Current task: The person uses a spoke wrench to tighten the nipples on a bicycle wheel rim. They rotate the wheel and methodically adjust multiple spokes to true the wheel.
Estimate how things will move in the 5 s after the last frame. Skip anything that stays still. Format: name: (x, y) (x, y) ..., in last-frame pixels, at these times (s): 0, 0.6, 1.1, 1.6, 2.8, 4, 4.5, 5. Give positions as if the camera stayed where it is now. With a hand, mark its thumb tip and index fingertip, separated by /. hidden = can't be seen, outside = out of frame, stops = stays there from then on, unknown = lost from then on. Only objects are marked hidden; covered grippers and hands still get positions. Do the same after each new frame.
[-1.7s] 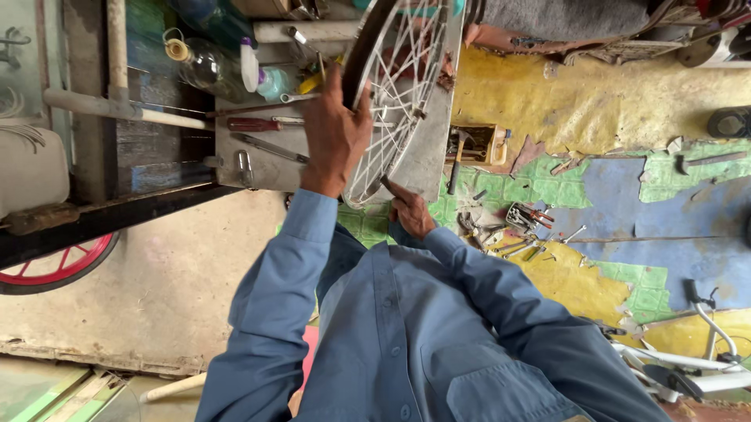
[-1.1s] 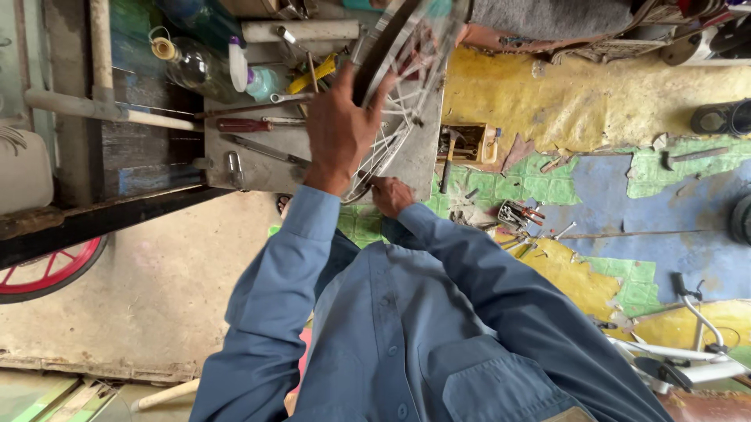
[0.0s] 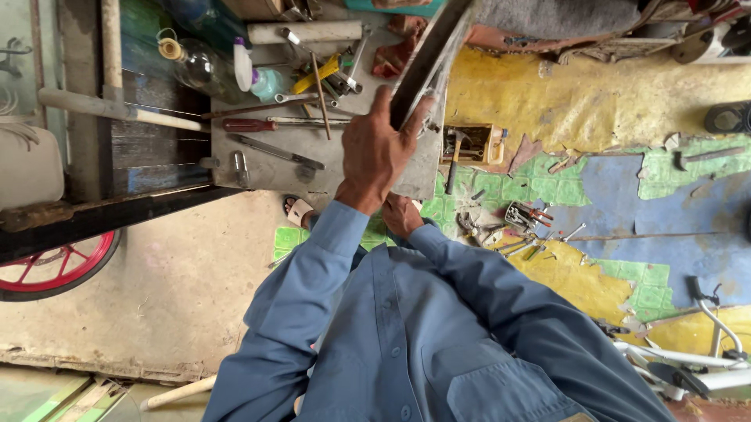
spoked metal bicycle wheel: (418, 94) (407, 101) (403, 102) (404, 103) (408, 78) (434, 76) (430, 82) (417, 88)
left hand: (426, 104)/(394, 103) (409, 91)/(379, 97) (391, 116)/(362, 128) (388, 108)/(365, 121) (408, 31)/(383, 45) (458, 55)/(425, 36) (444, 50)/(410, 38) (422, 37)/(394, 44)
right hand: (380, 192)/(382, 196) (382, 193)/(375, 186) (384, 196)/(374, 182) (388, 195)/(377, 177) (394, 185)/(383, 173) (390, 185)/(378, 179) (390, 187)/(380, 177) (407, 190)/(396, 168)

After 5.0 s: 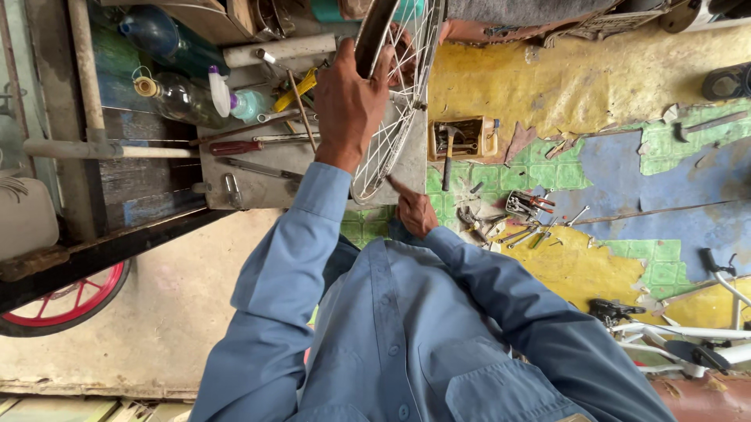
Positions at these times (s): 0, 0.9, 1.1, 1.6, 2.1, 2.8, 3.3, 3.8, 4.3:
spoked metal bicycle wheel: (397, 94) (416, 82) (414, 84) (432, 85) (418, 88) (421, 86) (425, 87) (422, 87) (414, 82)
left hand: (391, 47)/(365, 55) (429, 66)/(391, 49) (427, 71)/(392, 57) (443, 89)/(412, 62) (428, 85)/(396, 74) (430, 87)/(398, 67) (433, 90)/(401, 72) (433, 81)/(404, 78) (421, 70)/(388, 57)
right hand: (400, 194)/(387, 173) (383, 178)/(371, 170) (388, 178)/(383, 175) (379, 183)/(380, 184) (378, 180)/(382, 182) (386, 183)/(384, 183) (374, 185)/(382, 181) (379, 179)/(383, 179) (388, 182)/(382, 171)

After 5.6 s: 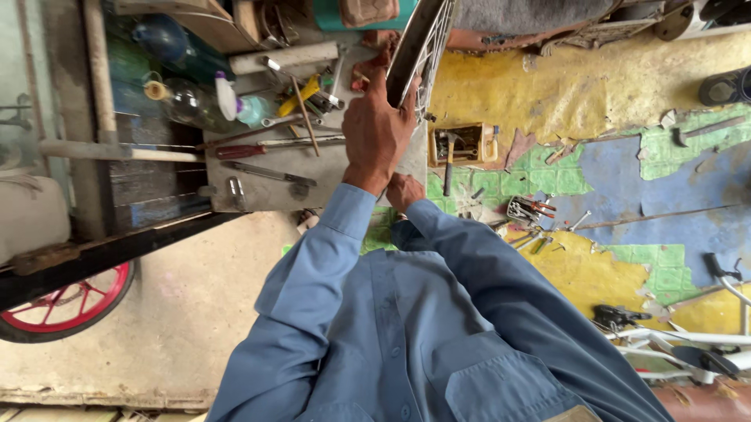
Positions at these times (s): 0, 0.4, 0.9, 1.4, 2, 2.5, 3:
spoked metal bicycle wheel: (413, 89) (402, 97) (397, 92) (395, 96) (414, 103) (408, 103) (423, 103)
left hand: (416, 82)/(388, 82) (418, 95)/(391, 45) (378, 78)/(364, 66) (381, 77)/(363, 75) (412, 106)/(395, 88) (400, 102)/(383, 89) (418, 114)/(404, 98)
right hand: (383, 175)/(377, 171) (362, 192)/(350, 187) (389, 196)/(382, 174) (375, 188)/(365, 173) (370, 186)/(366, 189) (368, 183)/(365, 188) (359, 182)/(356, 175)

